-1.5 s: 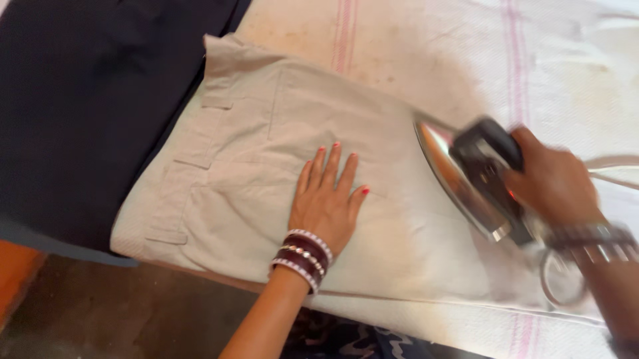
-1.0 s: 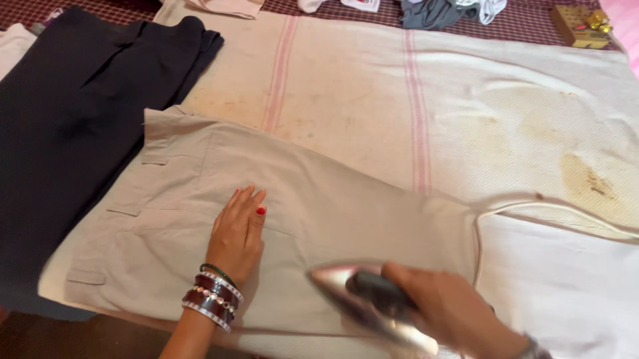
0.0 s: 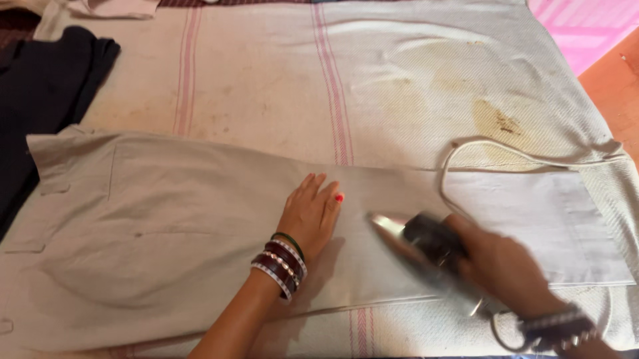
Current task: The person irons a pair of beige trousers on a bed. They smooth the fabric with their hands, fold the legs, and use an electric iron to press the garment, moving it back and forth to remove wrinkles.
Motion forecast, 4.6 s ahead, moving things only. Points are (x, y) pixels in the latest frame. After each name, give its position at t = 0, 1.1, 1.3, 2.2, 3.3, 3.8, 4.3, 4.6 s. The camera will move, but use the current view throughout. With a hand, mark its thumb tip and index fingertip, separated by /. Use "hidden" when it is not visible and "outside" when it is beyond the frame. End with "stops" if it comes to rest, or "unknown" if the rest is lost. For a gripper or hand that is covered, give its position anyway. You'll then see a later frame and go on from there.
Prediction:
electric iron with black handle: (431, 259) (603, 154) (590, 121) (599, 137) (599, 137) (599, 137) (534, 154) (440, 232)
beige trousers: (280, 234) (280, 234) (280, 234) (275, 237) (295, 237) (283, 236) (259, 232) (259, 232)
left hand: (336, 200)/(333, 184) (473, 219)/(461, 195) (493, 237)/(488, 216) (543, 284)/(536, 276) (436, 231)/(422, 226) (260, 131)/(257, 114) (354, 233)/(343, 205) (302, 215)/(307, 189)
right hand: (457, 256)/(451, 233) (606, 140)/(602, 127) (571, 113)/(581, 88) (588, 255)/(621, 257) (465, 216)/(455, 199) (528, 211)/(525, 203) (525, 139)/(530, 107) (430, 219)/(439, 171)

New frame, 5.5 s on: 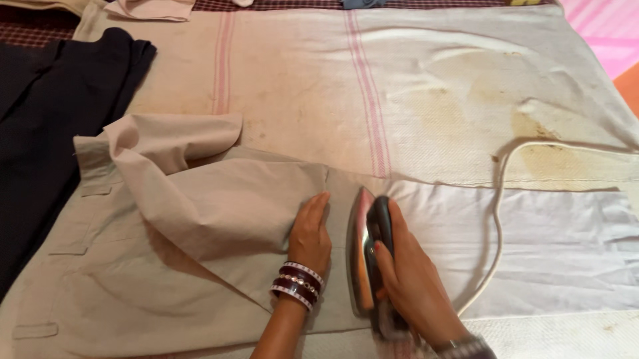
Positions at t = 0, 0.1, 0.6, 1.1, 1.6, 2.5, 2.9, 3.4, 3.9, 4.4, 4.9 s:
electric iron with black handle: (374, 261) (377, 242) (437, 278) (500, 279) (565, 255) outside outside outside (630, 214) (531, 256) (502, 302)
left hand: (315, 224)/(324, 196) (318, 221)/(326, 195) (326, 218)/(332, 201) (343, 220)/(345, 206) (439, 229)/(424, 198) (432, 227)/(421, 202) (434, 226)/(428, 199) (434, 223)/(426, 199) (433, 231)/(421, 206) (367, 240)/(357, 210) (311, 315)/(303, 276)
right hand: (376, 246)/(394, 200) (374, 212)/(391, 168) (413, 251)/(432, 204) (461, 246)/(479, 202) (529, 236)/(549, 200) (622, 237)/outside outside (632, 269)/(626, 225) (571, 203)/(566, 171) (486, 243)/(466, 211) (459, 279)/(420, 243)

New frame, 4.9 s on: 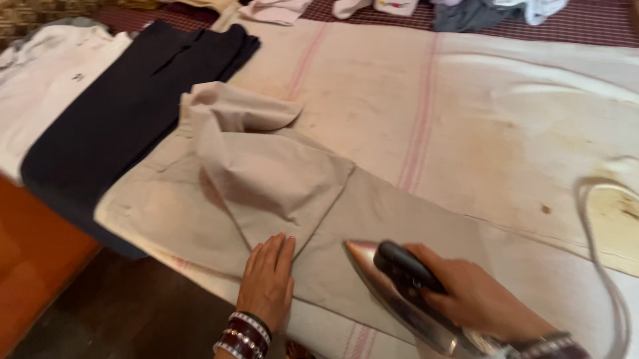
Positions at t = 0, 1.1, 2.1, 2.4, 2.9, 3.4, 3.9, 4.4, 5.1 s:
electric iron with black handle: (407, 294) (167, 246) (213, 228) (158, 228) (289, 237) (157, 240) (354, 290) (557, 331) outside
beige trousers: (319, 229) (270, 196) (259, 181) (281, 182) (277, 185) (281, 209) stops
left hand: (288, 274)/(290, 239) (103, 192)/(108, 186) (133, 127)/(142, 115) (145, 196)/(133, 192) (137, 214)/(130, 198) (79, 196)/(84, 187) (307, 213)/(314, 203) (318, 243)/(322, 213) (424, 262)/(424, 230)
right hand: (419, 290)/(395, 245) (175, 245)/(157, 220) (227, 225)/(215, 195) (174, 223)/(166, 206) (303, 237)/(299, 208) (170, 240)/(166, 222) (367, 296)/(374, 272) (572, 336)/(604, 322) outside

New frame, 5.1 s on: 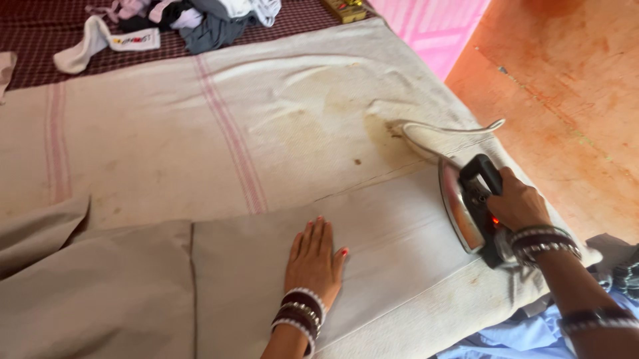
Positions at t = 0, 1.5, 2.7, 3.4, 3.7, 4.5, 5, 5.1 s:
electric iron with black handle: (475, 209) (278, 213) (204, 244) (107, 240) (208, 250) (30, 229) (195, 241) (192, 242)
beige trousers: (185, 294) (217, 288) (170, 302) (136, 305) (176, 284) (103, 314) (154, 292) (158, 298)
left hand: (344, 250)/(326, 224) (147, 259)/(131, 250) (99, 238)/(97, 216) (23, 256)/(32, 254) (102, 225)/(83, 208) outside outside outside
right hand: (492, 200)/(497, 181) (286, 197)/(267, 186) (200, 238)/(183, 222) (101, 229)/(85, 213) (219, 245)/(201, 229) (18, 219)/(4, 211) (215, 241)/(203, 227) (214, 237)/(200, 224)

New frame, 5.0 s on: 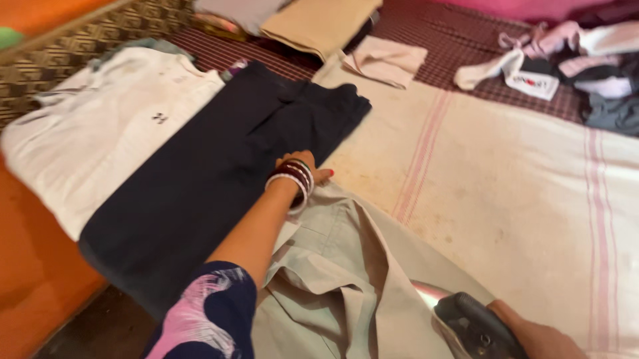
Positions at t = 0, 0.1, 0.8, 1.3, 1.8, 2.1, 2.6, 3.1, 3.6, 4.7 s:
electric iron with black handle: (467, 324) (468, 326) (398, 233) (453, 290) (472, 326) (484, 341) outside outside outside outside
beige trousers: (364, 294) (360, 299) (370, 346) (385, 350) (417, 355) stops
left hand: (330, 172)/(307, 168) (327, 167)/(305, 164) (315, 167)/(298, 170) (318, 162)/(303, 167) (418, 269)/(419, 241) (422, 281)/(415, 250) (421, 274)/(414, 250) (419, 276)/(416, 256) outside outside
right hand: (495, 350)/(484, 318) (503, 351)/(488, 317) (413, 233)/(403, 208) (472, 293)/(469, 270) (481, 327)/(484, 301) (495, 332)/(505, 317) outside/(549, 354) (587, 344)/(589, 330) outside outside

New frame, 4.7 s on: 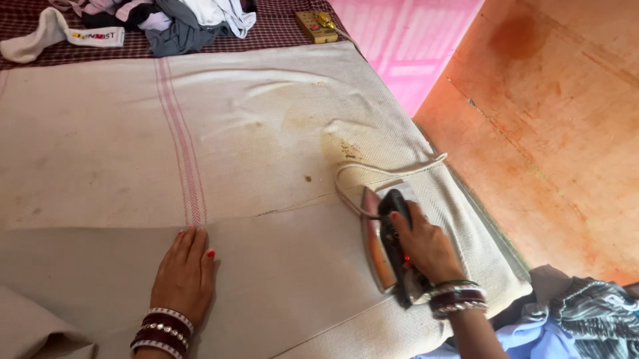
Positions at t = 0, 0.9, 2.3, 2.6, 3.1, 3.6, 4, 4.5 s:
electric iron with black handle: (389, 244) (260, 313) (194, 357) (247, 321) (217, 357) (319, 266) (196, 338) (367, 253)
left hand: (209, 253)/(200, 233) (84, 279)/(71, 254) (104, 255)/(115, 242) (125, 254)/(136, 243) (162, 251)/(169, 243) (192, 244)/(197, 238) (188, 234)/(187, 222) (310, 260)/(305, 231)
right hand: (405, 234)/(397, 217) (260, 297)/(265, 291) (214, 355)/(163, 344) (263, 321)/(242, 310) (235, 354)/(191, 336) (332, 269)/(322, 251) (172, 310)/(181, 274) (370, 238)/(380, 200)

